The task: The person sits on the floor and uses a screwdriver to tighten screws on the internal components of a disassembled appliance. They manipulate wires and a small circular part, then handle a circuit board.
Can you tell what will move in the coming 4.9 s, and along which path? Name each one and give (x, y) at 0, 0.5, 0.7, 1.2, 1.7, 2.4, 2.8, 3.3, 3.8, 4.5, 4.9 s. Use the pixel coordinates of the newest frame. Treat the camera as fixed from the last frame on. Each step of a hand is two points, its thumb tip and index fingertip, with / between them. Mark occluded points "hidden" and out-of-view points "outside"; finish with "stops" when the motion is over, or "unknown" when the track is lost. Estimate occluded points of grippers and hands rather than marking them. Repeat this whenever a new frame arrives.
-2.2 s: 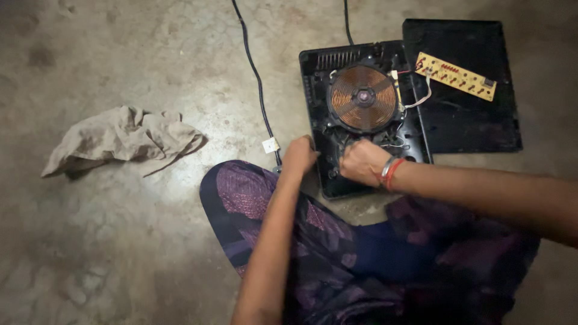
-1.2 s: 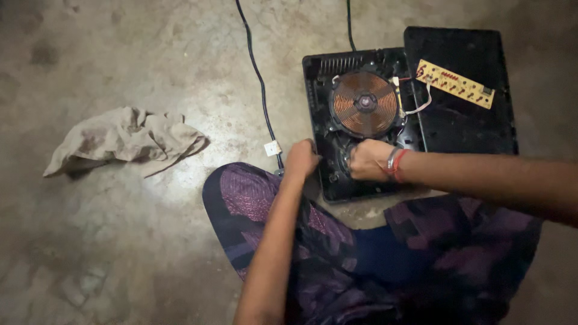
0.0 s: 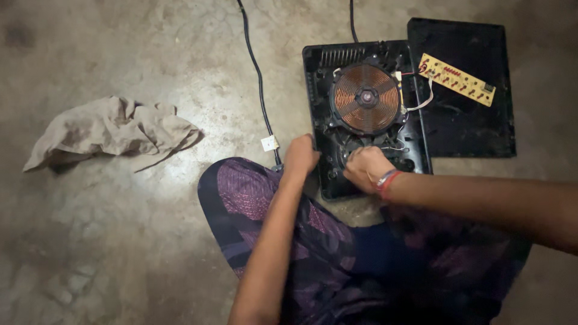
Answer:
yellow screwdriver: hidden hidden hidden hidden hidden hidden (509, 161) (495, 185) (533, 201) stops
black appliance cover: (462, 88) (462, 88) (462, 88) (462, 88) (462, 88) (462, 88) (462, 88) (462, 88) (462, 88) (446, 96) (456, 118)
left hand: (317, 153)/(310, 143) (316, 154)/(311, 148) (315, 151)/(310, 145) (314, 151)/(310, 146) (315, 152)/(309, 146) (304, 152)/(298, 146) (330, 157)/(319, 133) (381, 183)/(380, 171) (378, 161)/(376, 151) (413, 155)/(415, 149) (399, 180)/(405, 176)
right hand: (354, 172)/(361, 168) (348, 154)/(350, 156) (354, 152)/(354, 151) (364, 157)/(366, 160) (346, 174)/(352, 171) (390, 168)/(392, 164) (503, 168)/(506, 161) (482, 183)/(497, 178) (559, 168)/(571, 161) (458, 171)/(463, 164) (485, 170)/(495, 162)

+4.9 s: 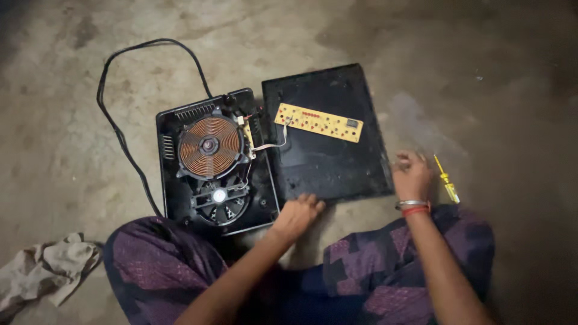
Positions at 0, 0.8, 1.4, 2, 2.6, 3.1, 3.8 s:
yellow and green circuit board: (319, 123) (338, 130) (346, 146) (336, 148) (338, 148) (350, 146) (337, 172)
left hand: (310, 211)/(318, 204) (297, 189)/(292, 173) (297, 131)/(290, 115) (302, 130)/(287, 136) (304, 132)/(291, 139) (285, 166)/(273, 154) (274, 200)/(264, 169)
right hand: (394, 166)/(399, 155) (359, 162)/(367, 146) (374, 164)/(376, 151) (367, 162)/(370, 152) (371, 163)/(375, 153) (386, 158)/(393, 154) (379, 174)/(372, 167)

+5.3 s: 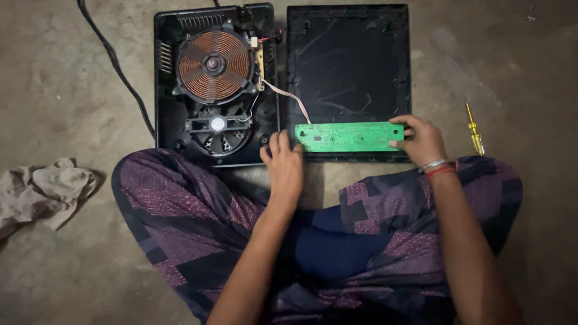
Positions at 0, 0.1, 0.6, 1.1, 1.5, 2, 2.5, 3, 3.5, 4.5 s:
left hand: (298, 154)/(298, 148) (298, 156)/(299, 146) (300, 157)/(299, 141) (309, 159)/(299, 140) (318, 164)/(297, 138) (325, 174)/(297, 142) (325, 169)/(300, 135) (319, 158)/(305, 134) (315, 149)/(302, 134) (313, 146)/(300, 128)
right hand: (392, 145)/(393, 123) (391, 145)/(391, 122) (389, 144)/(393, 122) (384, 141)/(393, 122) (376, 144)/(382, 123) (368, 145)/(377, 132) (371, 140)/(381, 123) (481, 109)/(487, 99) (498, 91)/(499, 91) (458, 91)/(486, 86)

